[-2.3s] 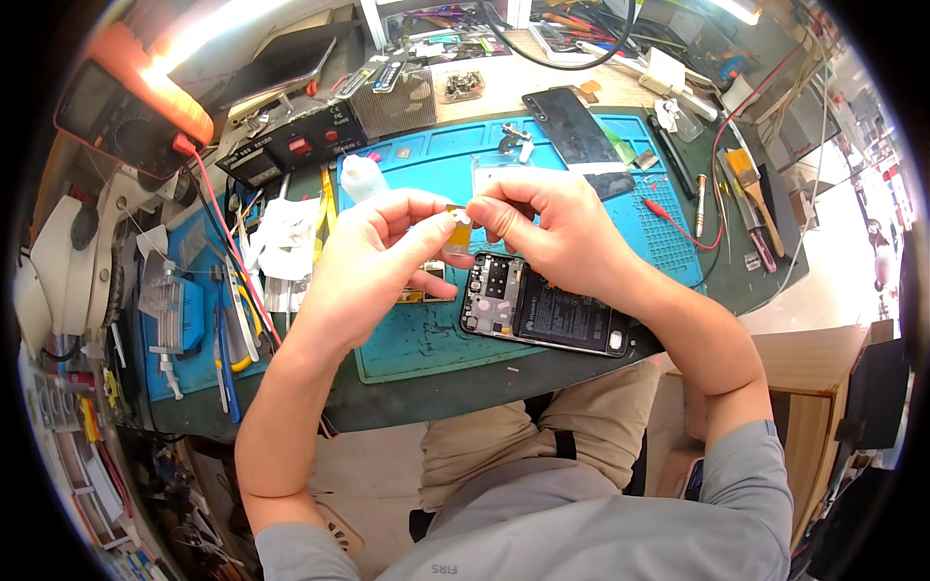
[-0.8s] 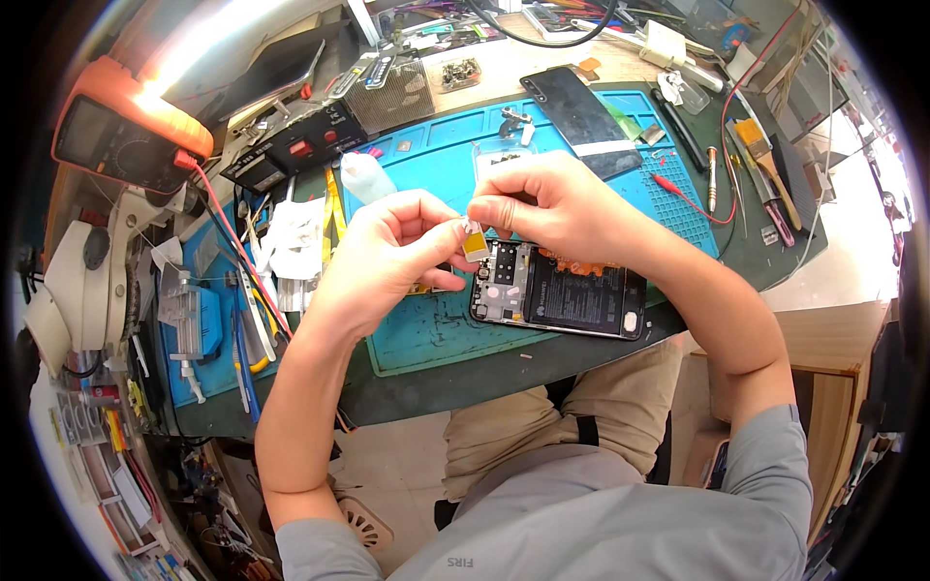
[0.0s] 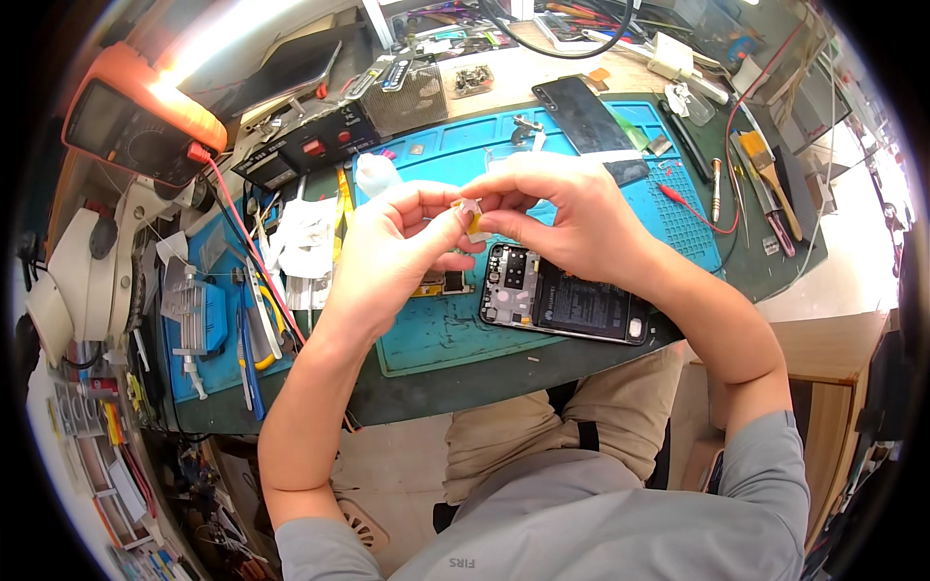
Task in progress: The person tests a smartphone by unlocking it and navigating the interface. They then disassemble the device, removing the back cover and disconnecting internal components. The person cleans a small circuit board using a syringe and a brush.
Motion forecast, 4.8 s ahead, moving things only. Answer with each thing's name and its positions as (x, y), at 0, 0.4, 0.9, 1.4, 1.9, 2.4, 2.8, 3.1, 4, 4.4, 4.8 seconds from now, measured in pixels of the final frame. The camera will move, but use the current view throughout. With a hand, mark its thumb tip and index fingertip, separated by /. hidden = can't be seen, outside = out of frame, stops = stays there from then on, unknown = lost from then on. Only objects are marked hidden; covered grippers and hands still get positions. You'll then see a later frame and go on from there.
small yellow and white packet: (474, 222) (468, 224) (448, 197) (454, 205) stops
blue toothbrush: (250, 366) (250, 366) (250, 366) (250, 366) (250, 366) (250, 366) (250, 366) (247, 370) (306, 404) (391, 485) (409, 485)
syringe with pink needle hub: hidden hidden hidden hidden hidden (140, 348) (140, 348) (140, 348) (122, 355) (232, 518) (285, 521)
left hand: (468, 205)/(473, 204) (465, 207)/(466, 208) (440, 185)/(446, 173) (443, 196)/(445, 184) (399, 224)/(409, 197) (302, 443)/(300, 425) (225, 459)/(215, 439) (171, 424)/(154, 421) (133, 362)/(132, 367) (236, 525)/(223, 518) (283, 524)/(274, 521)
right hand: (487, 221)/(465, 193) (483, 228)/(466, 200) (511, 163)/(507, 149) (687, 213)/(681, 201) (753, 208)/(749, 197) (782, 207)/(772, 174) (537, 270)/(515, 253) (264, 380)/(272, 349) (366, 441)/(324, 393) (413, 484)/(398, 485) (431, 482)/(408, 477)

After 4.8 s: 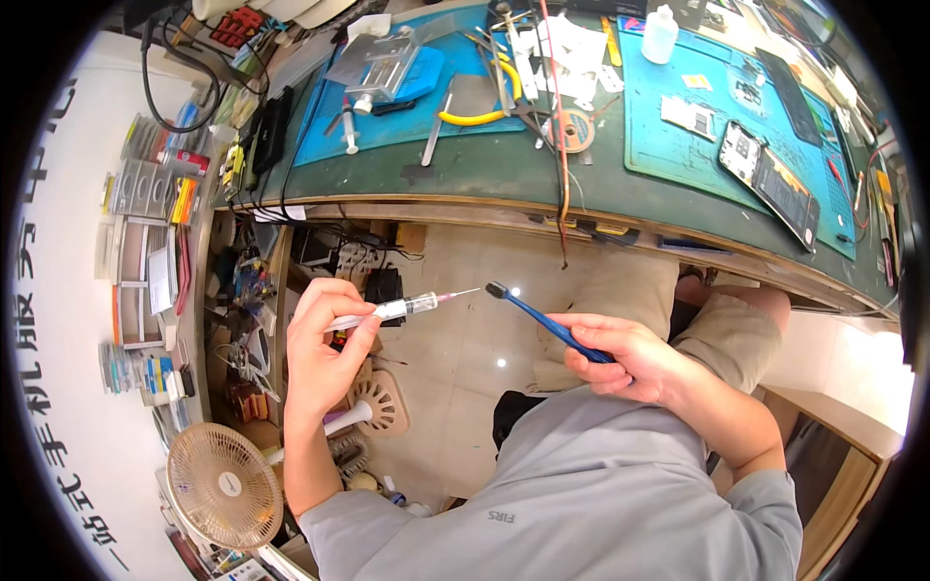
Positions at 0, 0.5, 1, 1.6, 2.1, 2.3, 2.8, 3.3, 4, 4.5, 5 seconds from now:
blue toothbrush: (552, 325) (555, 325) (554, 324) (550, 324) (552, 332) (677, 300) (800, 165) (789, 168) (737, 206) (737, 209) (726, 194)
syringe with pink needle hub: (392, 309) (406, 305) (404, 300) (378, 285) (275, 134) (290, 136) (306, 125) stops
small circuit board: (689, 116) (689, 116) (689, 116) (689, 116) (689, 116) (689, 116) (689, 116) (682, 151) (680, 160) stops
left hand: (374, 323)/(367, 313) (388, 315)/(383, 305) (384, 310)/(377, 301) (362, 298)/(353, 286) (270, 154)/(265, 161) (284, 144)/(271, 151) (632, 155)/(647, 100) (659, 169)/(677, 114) (664, 189)/(669, 152) stops
right hand: (579, 329)/(545, 322) (580, 329)/(547, 322) (578, 328)/(545, 321) (577, 328)/(543, 322) (587, 344)/(551, 330) (717, 343)/(690, 297) (819, 218)/(816, 176) (775, 233)/(808, 176) (774, 265)/(754, 208) (780, 277)/(758, 213) (766, 271)/(749, 212)

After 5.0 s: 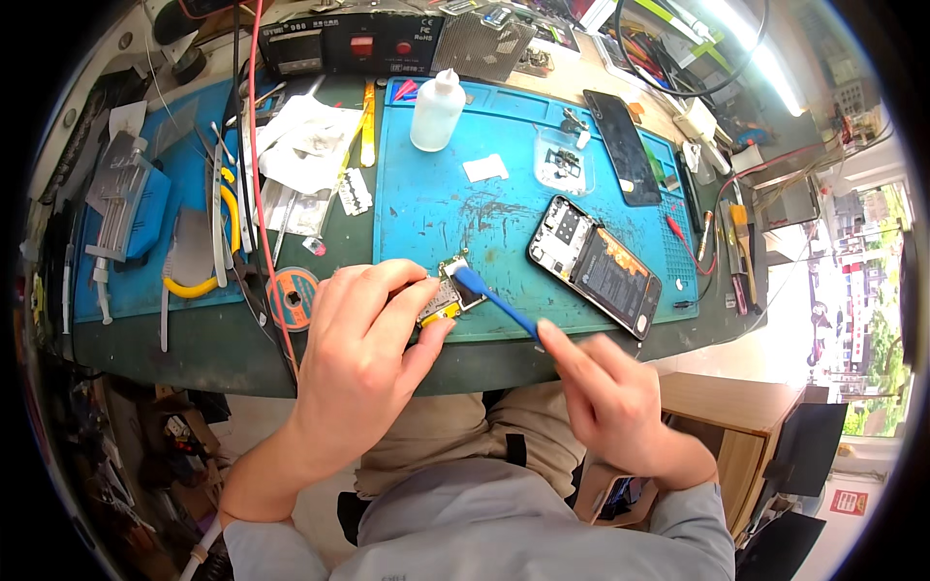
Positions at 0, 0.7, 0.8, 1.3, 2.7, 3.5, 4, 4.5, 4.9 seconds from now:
blue toothbrush: (516, 317) (524, 335) (521, 328) (525, 347) (536, 317) (517, 320) (518, 316) (524, 315) (546, 335)
right hand: (576, 381)/(548, 337) (576, 395)/(545, 347) (585, 389)/(557, 340) (587, 398)/(556, 353) (603, 393)/(567, 338) (579, 378)/(550, 329) (578, 374)/(552, 328) (579, 377)/(555, 331) (588, 381)/(565, 335)

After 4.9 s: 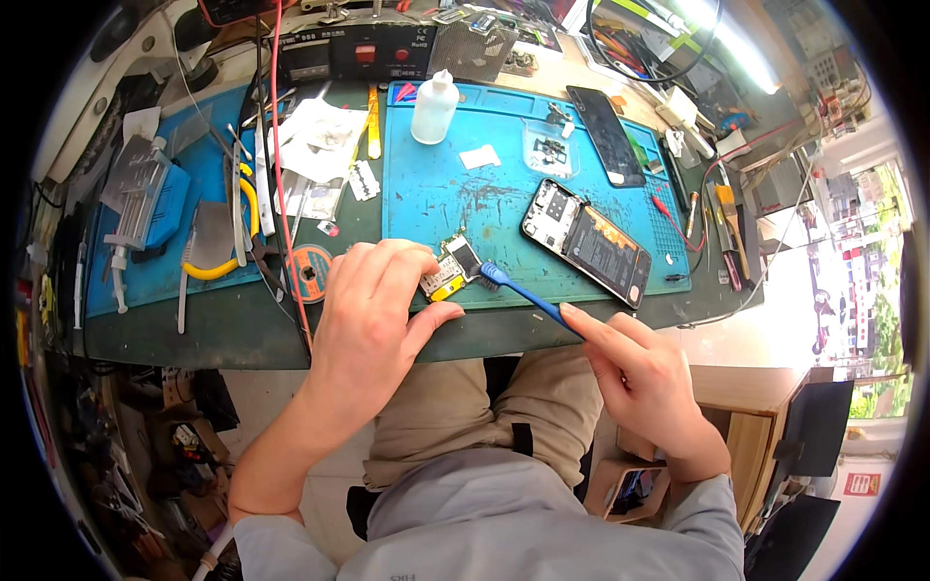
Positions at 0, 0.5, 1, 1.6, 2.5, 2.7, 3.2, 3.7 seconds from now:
blue toothbrush: (543, 304) (547, 301) (545, 301) (650, 244) hidden hidden (712, 250) (712, 250)
small circuit board: (450, 269) (449, 268) (448, 268) (452, 274) (448, 274) (451, 274) (460, 329) (460, 333)
small gray block: (654, 168) (654, 168) (654, 168) (654, 168) (656, 163) (680, 166) (488, 353) (478, 351)
left hand: (445, 310)/(427, 274) (446, 309)/(427, 275) (446, 308)/(428, 272) (437, 307)/(428, 270) (428, 312)/(427, 258) (436, 317)/(429, 258) (447, 370)/(433, 313) (450, 371)/(433, 317)
right hand: (587, 349)/(561, 303) (593, 353)/(570, 306) (585, 353)/(565, 304) (662, 295)/(669, 257) (640, 165)/(652, 164) (667, 166)/(671, 160) (488, 369)/(498, 344) (478, 363)/(490, 343)

